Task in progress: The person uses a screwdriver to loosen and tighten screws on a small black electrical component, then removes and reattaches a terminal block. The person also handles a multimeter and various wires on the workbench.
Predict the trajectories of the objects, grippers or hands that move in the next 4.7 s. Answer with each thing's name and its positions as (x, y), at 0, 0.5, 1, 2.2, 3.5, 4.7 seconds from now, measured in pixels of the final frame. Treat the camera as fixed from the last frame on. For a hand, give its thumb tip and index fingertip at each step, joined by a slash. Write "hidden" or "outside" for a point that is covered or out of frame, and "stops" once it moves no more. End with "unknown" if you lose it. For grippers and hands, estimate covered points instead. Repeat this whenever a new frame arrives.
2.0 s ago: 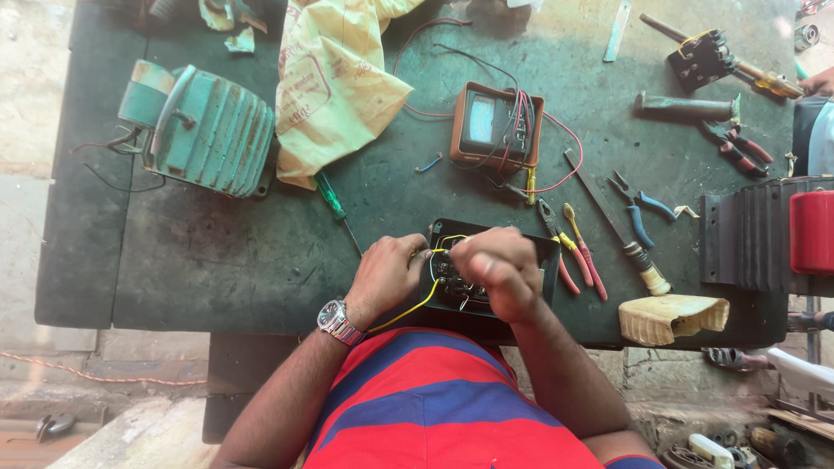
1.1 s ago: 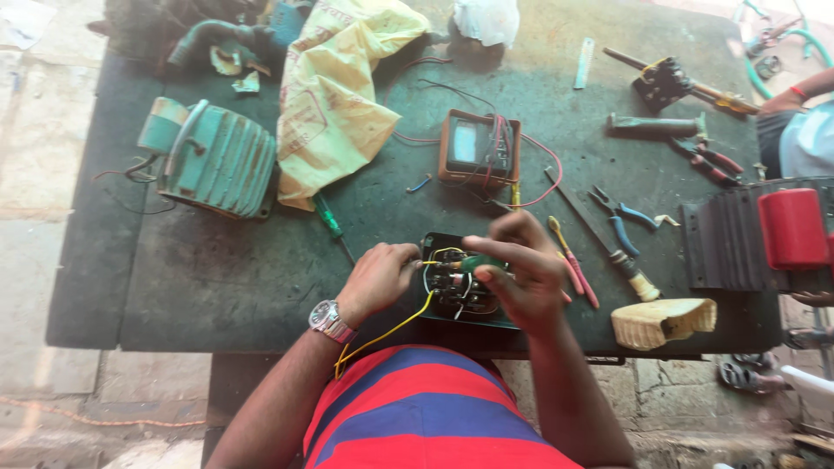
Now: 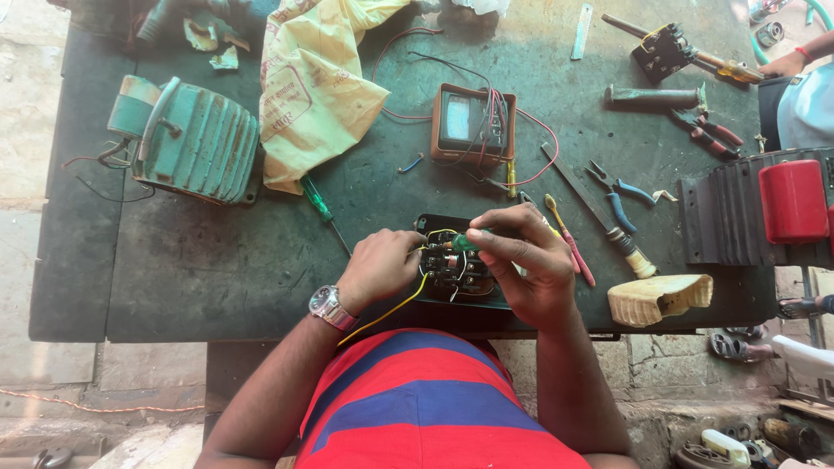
large green-handled screwdriver: (460, 242) (465, 242) (467, 240) (462, 244) (531, 252) (524, 255)
long yellow wires: (405, 301) (402, 302) (406, 299) (416, 291) (417, 293) (423, 295)
left hand: (417, 253)/(422, 243) (411, 275)/(424, 251) (414, 276)/(424, 248) (417, 281)/(429, 247) (415, 260)/(414, 259) (421, 278)/(431, 247)
right hand: (475, 251)/(470, 232) (478, 249)/(471, 219) (471, 247)/(476, 216) (474, 243)/(475, 217) (560, 253)/(590, 221) (549, 264)/(577, 236)

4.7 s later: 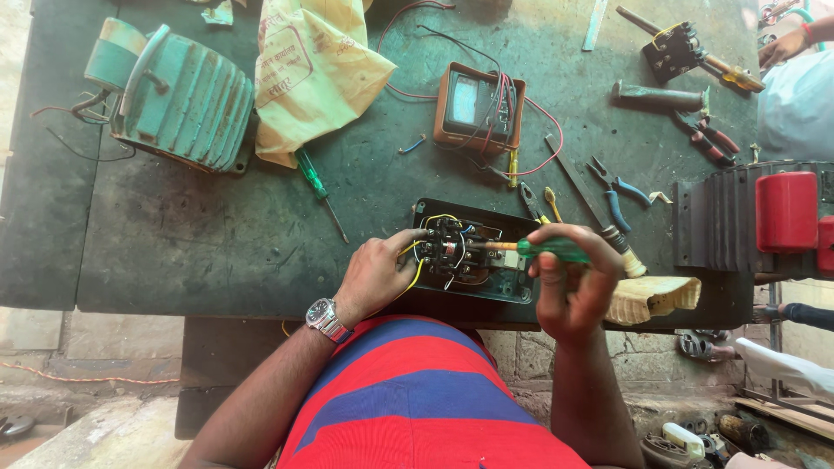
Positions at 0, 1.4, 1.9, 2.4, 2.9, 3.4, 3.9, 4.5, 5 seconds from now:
large green-handled screwdriver: (524, 246) (477, 231) (471, 228) (466, 231) (474, 217) (477, 263) (470, 272) (450, 270) (446, 251)
long yellow wires: (413, 280) (415, 278) (413, 278) (414, 272) (407, 264) (408, 263) (412, 258) (413, 264) (415, 248)
left hand: (412, 262)/(425, 232) (413, 262)/(429, 229) (412, 261)/(426, 231) (422, 258)/(425, 230) (418, 267)/(410, 254) (420, 265)/(423, 251) (421, 261)/(420, 251) (419, 266)/(415, 260) (411, 258)/(412, 249)
right hand: (548, 257)/(579, 231) (487, 235)/(503, 212) (493, 225)/(489, 211) (495, 234)/(481, 213) (474, 218)/(493, 193) (478, 262)/(505, 245) (463, 283)/(497, 260) (500, 282)/(482, 284) (472, 267)/(455, 265)

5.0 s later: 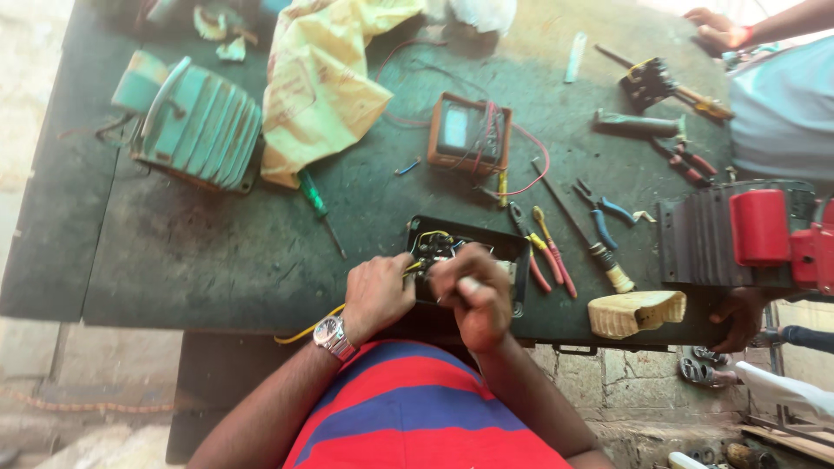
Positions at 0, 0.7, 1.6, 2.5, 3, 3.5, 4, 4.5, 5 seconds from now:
large green-handled screwdriver: (440, 266) (444, 273) (440, 272) (451, 273) (453, 271) (548, 247) (714, 167) (669, 88) (641, 101)
open black motor starter box: (467, 263) (460, 262) (456, 261) (459, 264) (461, 265) (440, 255) (369, 192) stops
long yellow wires: (412, 267) (401, 271) (393, 283) (394, 282) (400, 279) (378, 225) (279, 168) (264, 415) (264, 415)
small black contactor block: (648, 82) (648, 82) (648, 82) (648, 82) (648, 82) (648, 82) (648, 82) (645, 81) (594, 110)
left hand: (407, 277)/(408, 268) (403, 272)/(404, 263) (402, 299)/(404, 272) (403, 286)/(404, 279) (402, 285)/(406, 275) (370, 229)/(379, 223) (265, 170)/(269, 149) (185, 292)/(156, 288) (402, 274)/(375, 249)
right hand: (465, 280)/(449, 279) (460, 290)/(445, 263) (445, 280)/(445, 257) (466, 278)/(454, 252) (467, 269)/(464, 246) (569, 255)/(602, 239) (696, 137)/(732, 114) (631, 81)/(662, 71) (604, 114)/(607, 109)

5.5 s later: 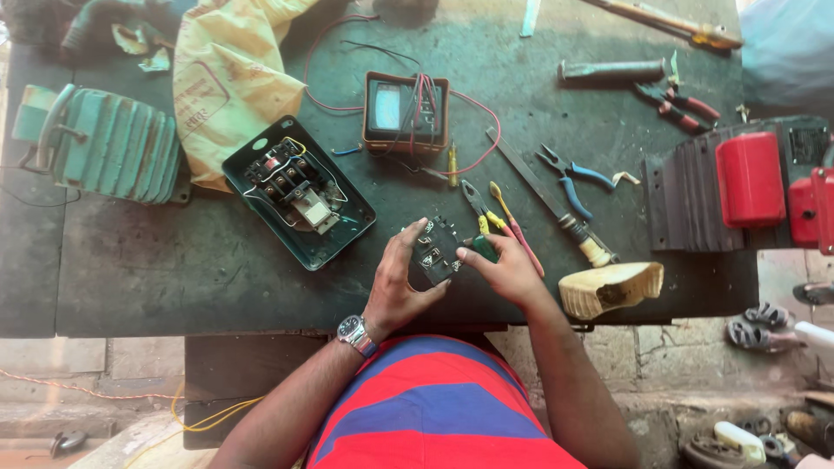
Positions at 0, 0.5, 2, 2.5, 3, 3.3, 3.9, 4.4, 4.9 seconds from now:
large green-handled screwdriver: (483, 248) (466, 273) (509, 193) (442, 268) (447, 278) (521, 269) (477, 290) (517, 262) (530, 276)
left hand: (446, 285)/(426, 217) (449, 287)/(432, 221) (440, 283)/(421, 221) (440, 281)/(423, 223) (445, 279)/(433, 225) (453, 282)/(439, 224) (448, 283)/(429, 238) stops
right hand: (456, 249)/(462, 247) (455, 275)/(442, 252) (488, 183)/(493, 175) (439, 270)/(428, 253) (451, 278)/(436, 261) (486, 249)/(500, 247) (461, 285)/(461, 266) (499, 248)/(503, 246) (504, 257)/(515, 277)

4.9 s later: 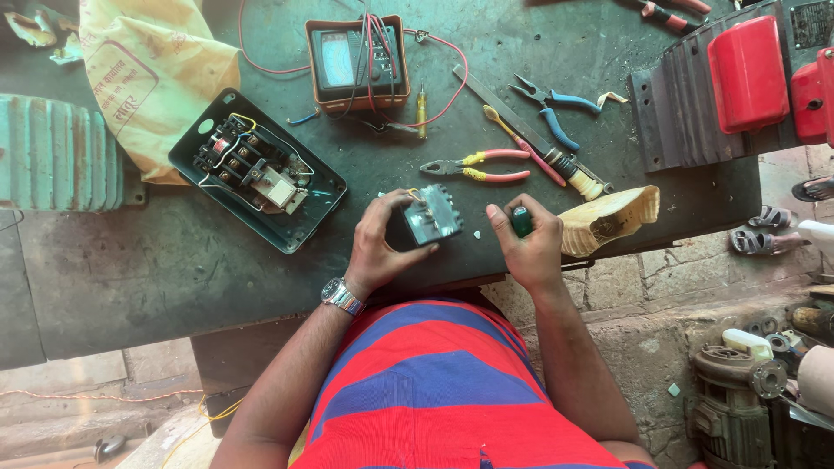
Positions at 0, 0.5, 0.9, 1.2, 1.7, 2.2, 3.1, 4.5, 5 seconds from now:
large green-handled screwdriver: (521, 221) (481, 231) (467, 241) (471, 237) (465, 223) (466, 221) (518, 187) (486, 204) (441, 223)
small black contactor block: (429, 216) (438, 237) (436, 238) (435, 234) (436, 237) (435, 234) (435, 222) (433, 223) (428, 224)
left hand: (431, 246)/(412, 197) (418, 258)/(431, 221) (423, 256)/(431, 219) (426, 259)/(427, 213) (427, 255)/(431, 214) (429, 257)/(431, 211) (429, 254)/(418, 197) stops
right hand: (492, 206)/(507, 225) (457, 228)/(458, 212) (456, 224)/(455, 215) (452, 223)/(456, 214) (456, 217)/(448, 208) (454, 212)/(456, 201) (486, 195)/(503, 184) (550, 175)/(502, 198) (487, 218)/(481, 228)

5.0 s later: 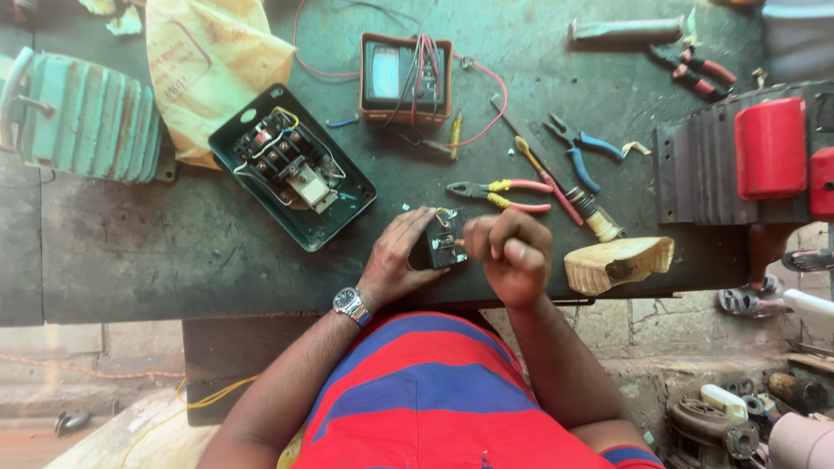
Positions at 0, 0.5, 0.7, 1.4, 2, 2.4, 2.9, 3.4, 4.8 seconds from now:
large green-handled screwdriver: (464, 242) (460, 240) (477, 228) (465, 230) (468, 226) (473, 218) (470, 216) (469, 219) (509, 199)
small black contactor block: (442, 240) (437, 235) (440, 234) (439, 224) stops
left hand: (442, 269)/(433, 208) (442, 264)/(433, 202) (444, 261)/(434, 199) (439, 255)/(427, 201) stops
right hand: (511, 244)/(502, 252) (497, 239)/(483, 254) (499, 214)/(488, 222) (458, 238)/(471, 213) (465, 243)/(473, 206) (478, 225)/(486, 197) (472, 236)/(481, 200) (478, 230)/(472, 202) (518, 195)/(528, 168)

